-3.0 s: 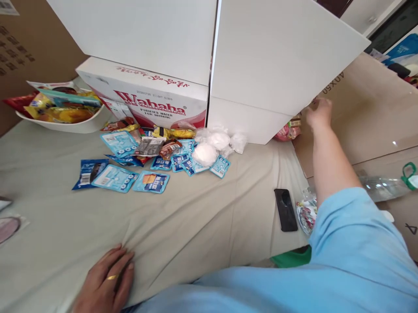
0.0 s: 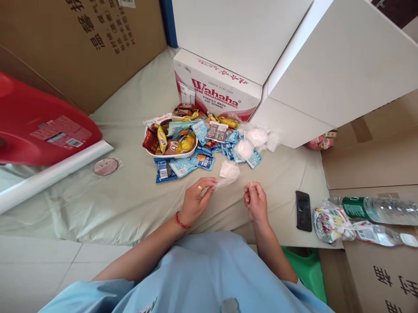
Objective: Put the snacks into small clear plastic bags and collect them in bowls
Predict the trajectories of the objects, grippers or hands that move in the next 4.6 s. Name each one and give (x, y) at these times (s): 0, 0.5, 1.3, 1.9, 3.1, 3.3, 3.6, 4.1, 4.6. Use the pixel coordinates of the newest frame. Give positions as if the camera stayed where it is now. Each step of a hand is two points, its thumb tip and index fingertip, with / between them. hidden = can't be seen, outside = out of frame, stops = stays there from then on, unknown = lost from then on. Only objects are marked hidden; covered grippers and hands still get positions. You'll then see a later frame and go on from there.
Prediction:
small clear plastic bag: (221, 183) (212, 184) (216, 187) (214, 182) (226, 191) (225, 189) (218, 189) (214, 192) (206, 204)
left hand: (217, 188)/(217, 188) (198, 184)/(198, 185) (211, 190)/(207, 183) (208, 187)/(202, 196) (196, 177)/(206, 176) (200, 178)/(209, 177) (200, 182)/(207, 183) (208, 191)/(207, 193) (176, 183)/(172, 183)
right hand: (247, 183)/(244, 189) (228, 190)/(230, 195) (227, 193)/(226, 196) (222, 191)/(226, 186) (253, 203)/(255, 202) (235, 207)/(234, 204) (217, 195)/(212, 195) (226, 192)/(226, 193) (244, 190)/(245, 193)

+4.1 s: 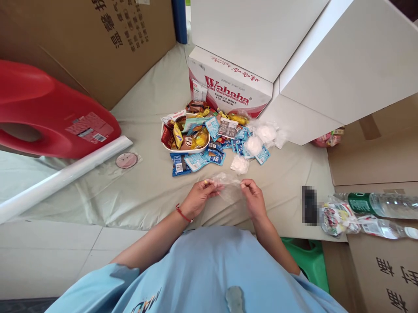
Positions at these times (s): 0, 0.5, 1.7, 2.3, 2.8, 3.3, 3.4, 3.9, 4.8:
small clear plastic bag: (227, 185) (219, 196) (233, 201) stops
white bundle of plastic bags: (253, 146) (253, 146) (268, 134) (278, 151) stops
light blue snack packets: (263, 156) (263, 156) (263, 156) (262, 160) (260, 155) (246, 159) (245, 161) (253, 162) (254, 163)
left hand: (221, 184)/(219, 186) (191, 176)/(186, 176) (219, 195)/(222, 180) (219, 195)/(223, 181) (219, 195)/(223, 182) (217, 194)/(222, 183) (217, 194)/(222, 184) (216, 194)/(222, 184) (214, 199)/(220, 187)
right hand: (238, 185)/(238, 186) (253, 184)/(254, 187) (270, 139)/(265, 129) (270, 156)/(262, 151) (259, 150)/(260, 152) (245, 154)/(251, 152) (248, 156)/(250, 154) (254, 164)/(255, 160) (252, 161)/(251, 158)

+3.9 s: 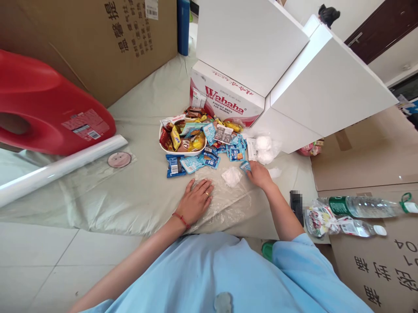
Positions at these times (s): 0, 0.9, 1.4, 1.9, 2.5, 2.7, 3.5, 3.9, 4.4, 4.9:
small clear plastic bag: (227, 204) (227, 204) (227, 204) (227, 204) (227, 204) (227, 204) (208, 203) (207, 194) (209, 191) (206, 196)
light blue snack packets: (246, 167) (247, 167) (261, 165) (235, 178) (203, 192) (208, 199) (207, 200) (215, 196) (218, 195) (210, 195)
left hand: (210, 197)/(215, 188) (208, 202)/(214, 190) (209, 200)/(213, 187) (200, 200)/(205, 186) (195, 198)/(202, 186) (190, 199)/(200, 188) (173, 218)/(178, 219) (176, 180)/(176, 177) (207, 205)/(218, 199) (192, 198)/(200, 195)
right hand: (247, 169)/(247, 165) (245, 166)/(244, 163) (258, 165)/(257, 163) unknown

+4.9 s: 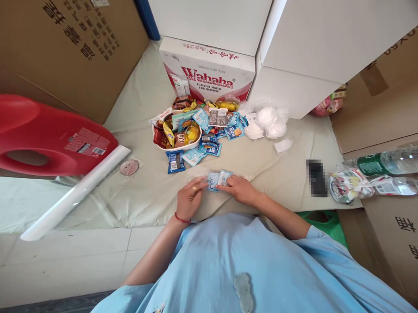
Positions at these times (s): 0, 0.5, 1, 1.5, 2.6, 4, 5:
white plastic bowl: (178, 138) (178, 138) (178, 138) (178, 138) (178, 138) (232, 131) (242, 191)
small clear plastic bag: (215, 183) (219, 185) (218, 186) (228, 181) (214, 176) (276, 181) (241, 190)
light blue snack packets: (218, 181) (218, 183) (217, 183) (223, 180) (217, 176) (275, 181) (241, 190)
left hand: (201, 187)/(208, 183) (199, 195)/(206, 197) (203, 186)/(201, 189) (221, 190)/(227, 181) (186, 191)/(190, 189) (206, 130)/(207, 136) (225, 202)/(228, 194)
right hand: (227, 189)/(217, 188) (227, 187)/(217, 183) (224, 190)/(217, 191) (243, 179)/(243, 171) (219, 185)/(211, 179) (285, 177)/(282, 173) (253, 173)/(254, 167)

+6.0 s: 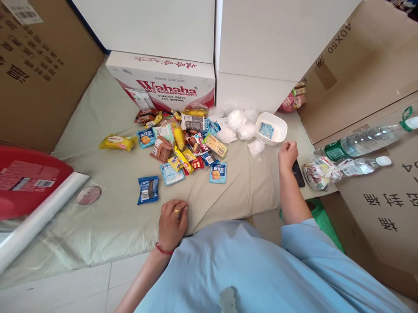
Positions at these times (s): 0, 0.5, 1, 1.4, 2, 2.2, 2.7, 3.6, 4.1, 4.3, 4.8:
small clear plastic bag: (256, 148) (229, 161) (214, 178) (211, 190) (206, 199) (202, 201) (219, 196) (219, 202) stops
blue snack packet with orange picture: (218, 173) (218, 173) (218, 173) (218, 173) (218, 173) (218, 173) (218, 173) (237, 165) (216, 160) (211, 175) (193, 212)
left hand: (186, 208)/(189, 205) (220, 186)/(210, 176) (197, 179)/(194, 183) (181, 186)/(179, 192) (177, 196)/(178, 201) (171, 202)/(168, 194) (197, 196)/(198, 181) (204, 215)/(197, 187) (204, 218)/(204, 196) (205, 214)/(201, 195) (198, 216)/(200, 197)
right hand: (281, 141)/(281, 143) (232, 165)/(233, 167) (234, 174)/(236, 176) (241, 169)/(241, 169) (233, 176)/(232, 170) (234, 179)/(233, 179) (239, 184)/(239, 185) (239, 164)/(241, 161) (221, 155)/(226, 153) (216, 171)/(218, 167) (172, 184)/(169, 173)

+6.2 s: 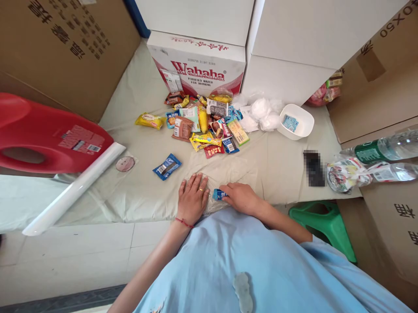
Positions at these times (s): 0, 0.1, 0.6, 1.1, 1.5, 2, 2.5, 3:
small clear plastic bag: (232, 183) (232, 183) (232, 183) (232, 183) (232, 183) (232, 183) (215, 187) (222, 177)
blue snack packet with orange picture: (219, 195) (219, 187) (217, 185) (222, 183) stops
light blue snack packet: (219, 194) (219, 187) (218, 185) (221, 184) (221, 184) hidden hidden hidden
light blue snack packet: (236, 114) (236, 114) (236, 114) (236, 114) (234, 109) (220, 184) stops
left hand: (208, 190)/(209, 178) (208, 190)/(208, 178) (204, 189)/(208, 177) (191, 196)/(196, 189) (177, 210)/(181, 204) (189, 219)/(201, 211) (188, 194)/(193, 195) (193, 170)/(199, 164)
right hand: (224, 198)/(220, 190) (225, 192)/(221, 185) (221, 183)/(216, 178) (242, 122)/(238, 124) (239, 104)/(241, 108) (227, 181)/(233, 185) (241, 199)/(240, 200) (241, 159)/(240, 155)

